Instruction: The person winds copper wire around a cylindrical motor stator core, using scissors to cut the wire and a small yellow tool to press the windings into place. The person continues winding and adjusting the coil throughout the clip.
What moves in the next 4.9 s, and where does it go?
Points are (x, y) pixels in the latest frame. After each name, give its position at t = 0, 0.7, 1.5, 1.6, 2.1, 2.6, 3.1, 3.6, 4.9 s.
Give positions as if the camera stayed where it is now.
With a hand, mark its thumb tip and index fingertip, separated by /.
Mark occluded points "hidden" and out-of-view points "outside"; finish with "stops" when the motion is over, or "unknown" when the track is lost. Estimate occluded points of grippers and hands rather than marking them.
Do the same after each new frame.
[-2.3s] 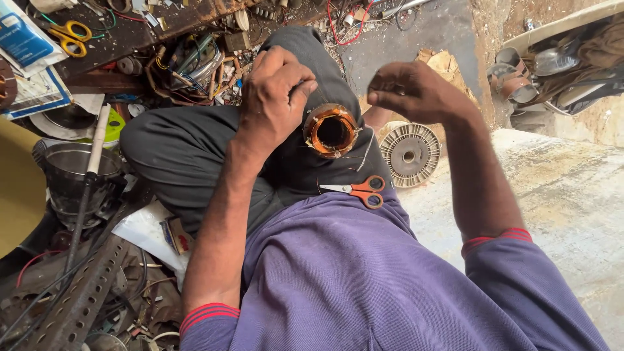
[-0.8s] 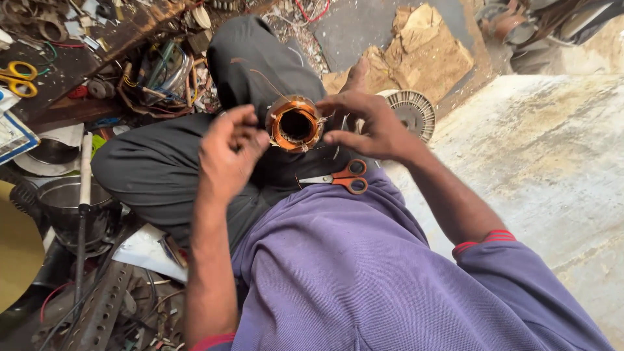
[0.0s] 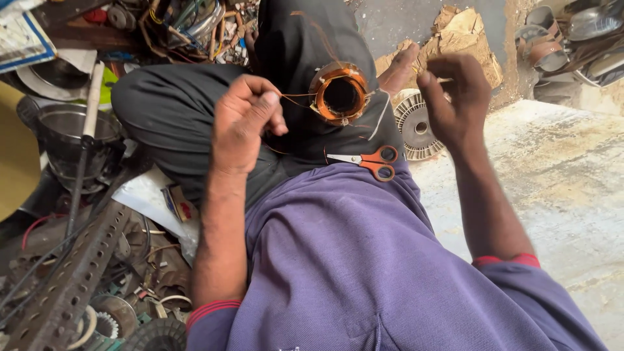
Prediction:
copper-wound motor stator: (339, 94) (339, 94) (339, 94) (339, 94) (341, 87) (339, 89) (339, 89) (339, 89) (330, 110)
left hand: (272, 95)/(274, 94) (333, 146)/(356, 126) (310, 173)/(321, 167) (298, 148)/(302, 132) (326, 120)/(312, 116) (328, 145)/(322, 147) (306, 170)/(301, 168) (296, 160)/(289, 154) (323, 160)/(322, 157)
right hand: (422, 76)/(430, 66) (353, 185)/(352, 172) (344, 141)/(347, 130) (353, 133)/(355, 124) (357, 128)/(355, 125) (355, 131)/(352, 126) (359, 139)/(358, 143) (414, 132)/(411, 128) (336, 146)/(327, 123)

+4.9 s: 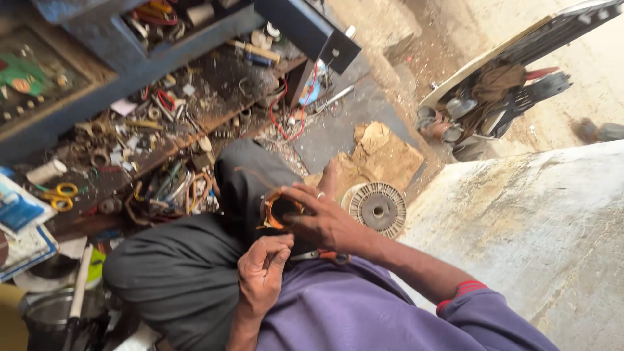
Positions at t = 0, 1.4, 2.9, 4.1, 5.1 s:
copper-wound motor stator: (281, 209) (282, 207) (284, 195) (282, 189) (280, 186)
left hand: (286, 249)/(285, 247) (305, 272)/(296, 269) (262, 184)/(261, 185) (242, 185)/(247, 190) (283, 206)/(280, 195)
right hand: (296, 235)/(281, 219) (288, 181)/(283, 173) (294, 200)/(288, 178) (295, 197)/(290, 173) (299, 185)/(297, 184)

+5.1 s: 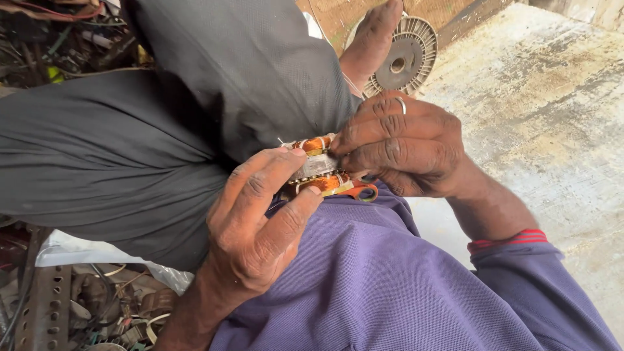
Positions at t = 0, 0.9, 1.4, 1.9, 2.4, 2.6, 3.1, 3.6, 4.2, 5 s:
left hand: (313, 191)/(315, 186) (320, 196)/(319, 190) (286, 161)/(279, 145) (123, 126)/(118, 115) (314, 228)/(306, 217) (273, 223)/(270, 220) (247, 243)/(236, 240) (316, 180)/(317, 169) (313, 231)/(295, 230) (132, 290)/(124, 283)
right hand: (353, 176)/(349, 166) (360, 177)/(360, 168) (337, 122)/(346, 122) (356, 87)/(359, 87) (351, 87)/(353, 85) (359, 80)/(360, 75) (363, 88)/(359, 68) (323, 165)/(329, 163) (371, 140)/(370, 125) (361, 209)/(348, 182)

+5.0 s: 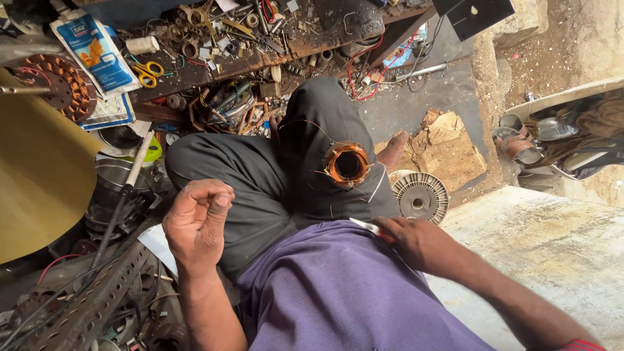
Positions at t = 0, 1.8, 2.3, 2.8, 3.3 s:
orange-handled scissors: (374, 229) (409, 110) (402, 121) (389, 160) (372, 229)
left hand: (226, 198)/(223, 194) (329, 29)/(331, 5) (259, 144)/(256, 139) (252, 168)/(248, 161) (236, 189)/(231, 186)
right hand: (381, 241)/(373, 218) (406, 124)/(411, 103) (401, 139)/(407, 112) (391, 181)/(392, 154) (385, 245)/(377, 225)

